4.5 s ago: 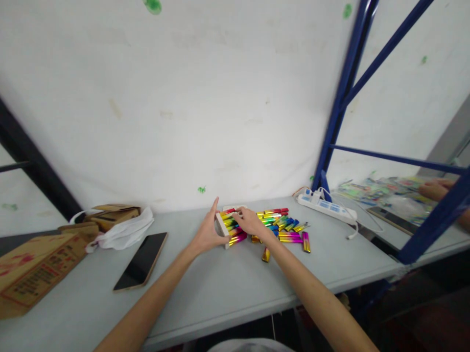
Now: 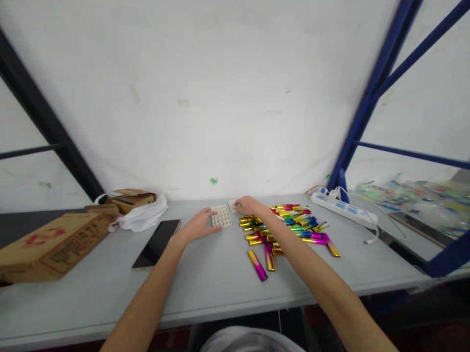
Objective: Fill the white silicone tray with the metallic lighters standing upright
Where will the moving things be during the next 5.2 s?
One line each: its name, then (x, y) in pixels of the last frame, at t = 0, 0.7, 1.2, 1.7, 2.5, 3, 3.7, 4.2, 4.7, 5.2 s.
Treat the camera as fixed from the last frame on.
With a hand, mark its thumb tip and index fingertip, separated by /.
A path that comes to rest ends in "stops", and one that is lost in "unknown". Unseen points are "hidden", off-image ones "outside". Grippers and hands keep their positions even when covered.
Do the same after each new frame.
white silicone tray: (221, 216) (220, 224) (229, 235) (229, 231) (219, 231) (227, 227) (224, 228) (234, 224) stops
second white silicone tray: (236, 205) (218, 208) (224, 217) (230, 215) (221, 209) (215, 206) stops
red and gold lighter: hidden hidden hidden hidden hidden (266, 207) (265, 207) (264, 206) (261, 197) (238, 203)
left hand: (222, 228)/(218, 215) (212, 218)/(210, 217) (219, 227)/(216, 225) (219, 223)/(218, 229) (204, 226)/(204, 225) (200, 203)/(203, 203) (214, 241)/(212, 224) (226, 236)/(223, 221) stops
right hand: (238, 207)/(237, 207) (222, 216)/(220, 213) (233, 225)/(226, 223) (241, 215)/(238, 213) (228, 216)/(228, 209) (235, 234)/(235, 222) (267, 211)/(267, 210) (264, 207)/(264, 207) (259, 198)/(260, 198) (238, 198)/(238, 205)

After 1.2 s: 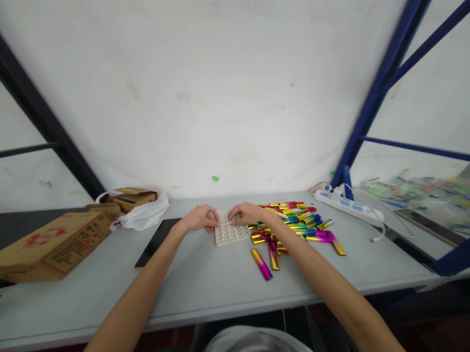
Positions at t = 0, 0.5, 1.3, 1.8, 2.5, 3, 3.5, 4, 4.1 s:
white silicone tray: (231, 233) (231, 229) (221, 229) (230, 225) (226, 226) (236, 222) (237, 223) stops
second white silicone tray: (226, 215) (232, 213) (222, 206) (217, 204) stops
red and gold lighter: hidden hidden hidden (269, 205) (268, 205) (267, 204) (263, 195) (241, 201) (242, 205)
left hand: (222, 225)/(218, 223) (221, 221)/(220, 227) (206, 224)/(206, 223) (201, 201)/(204, 201) (216, 239)/(214, 222) (228, 234)/(225, 218) (228, 235)/(223, 220) stops
right hand: (235, 223)/(228, 221) (243, 212)/(240, 211) (230, 214)/(230, 206) (238, 232)/(238, 220) (270, 208)/(269, 207) (267, 205)/(266, 205) (261, 195)/(262, 195) (240, 196)/(240, 203) (240, 199)/(238, 204)

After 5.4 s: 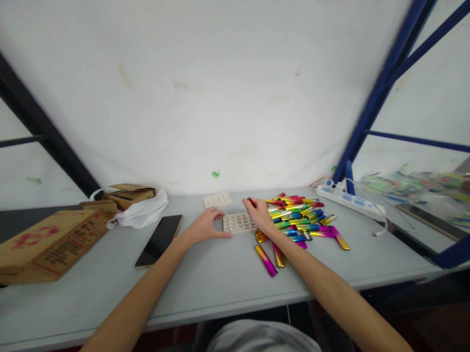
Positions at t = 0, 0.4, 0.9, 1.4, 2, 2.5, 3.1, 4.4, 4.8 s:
red and gold lighter: (252, 203) (252, 202) (230, 208) (226, 211) stops
red and gold lighter: hidden hidden hidden hidden (268, 205) (266, 202) (258, 193) (242, 205) (235, 207)
right hand: (243, 199)/(250, 210) (243, 198)/(247, 208) (229, 207)/(232, 210) (226, 215)/(228, 211) (268, 211)/(267, 211) (260, 205)/(259, 205) (257, 192)/(256, 194) (238, 202)/(240, 208) (233, 205)/(238, 210)

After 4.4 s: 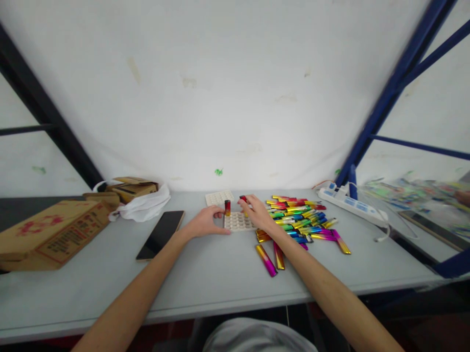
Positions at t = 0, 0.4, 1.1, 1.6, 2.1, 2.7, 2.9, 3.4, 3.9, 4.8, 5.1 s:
red and gold lighter: (245, 203) (238, 205) (233, 208) stops
red and gold lighter: hidden (281, 197) (281, 197) (281, 197) (274, 196) (259, 198) (253, 200) (250, 204) (247, 202) (242, 206) (241, 206)
right hand: (241, 200)/(242, 207) (235, 204)/(240, 208) (232, 213)/(235, 210) (280, 204)/(278, 203) (277, 195)/(277, 199) (259, 186)/(257, 193) (253, 190)/(251, 203) (248, 200)/(252, 211) (246, 196)/(244, 200) (240, 205)/(239, 202) (240, 209)/(237, 204)

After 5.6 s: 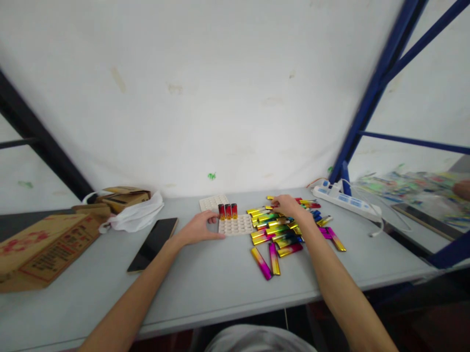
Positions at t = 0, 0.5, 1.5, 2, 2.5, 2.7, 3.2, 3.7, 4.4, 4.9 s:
red and gold lighter: (274, 198) (259, 195) (251, 205) (250, 204) (244, 208) (241, 210) stops
red and gold lighter: hidden hidden hidden hidden (283, 199) (283, 199) (283, 199) (277, 191) (252, 200) (256, 204)
right hand: (274, 209)/(272, 207) (258, 193)/(259, 190) (242, 201)/(250, 213) (243, 201)/(246, 211) (242, 206)/(247, 211) (240, 213)/(244, 214) (277, 197)/(275, 194) (277, 192)/(277, 193) (245, 199)/(247, 205) (255, 194)/(258, 209)

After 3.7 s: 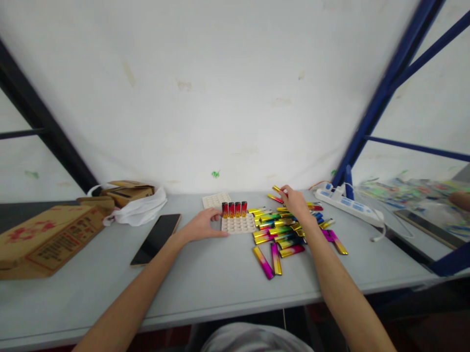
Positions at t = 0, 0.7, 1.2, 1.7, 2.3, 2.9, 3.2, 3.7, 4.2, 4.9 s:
red and gold lighter: (281, 192) (256, 199) (260, 203) (257, 202) (250, 207) stops
red and gold lighter: (275, 198) (275, 198) (275, 198) (275, 198) (275, 198) (275, 198) (275, 198) (262, 197) (263, 198) (244, 205)
right hand: (280, 193)/(280, 194) (249, 198)/(250, 204) (259, 194)/(261, 208) (257, 193)/(250, 198) (250, 204)/(249, 202) (272, 192)/(269, 191) (277, 200)/(276, 198) (263, 190)/(260, 191) (256, 193)/(259, 205) (242, 204)/(243, 213)

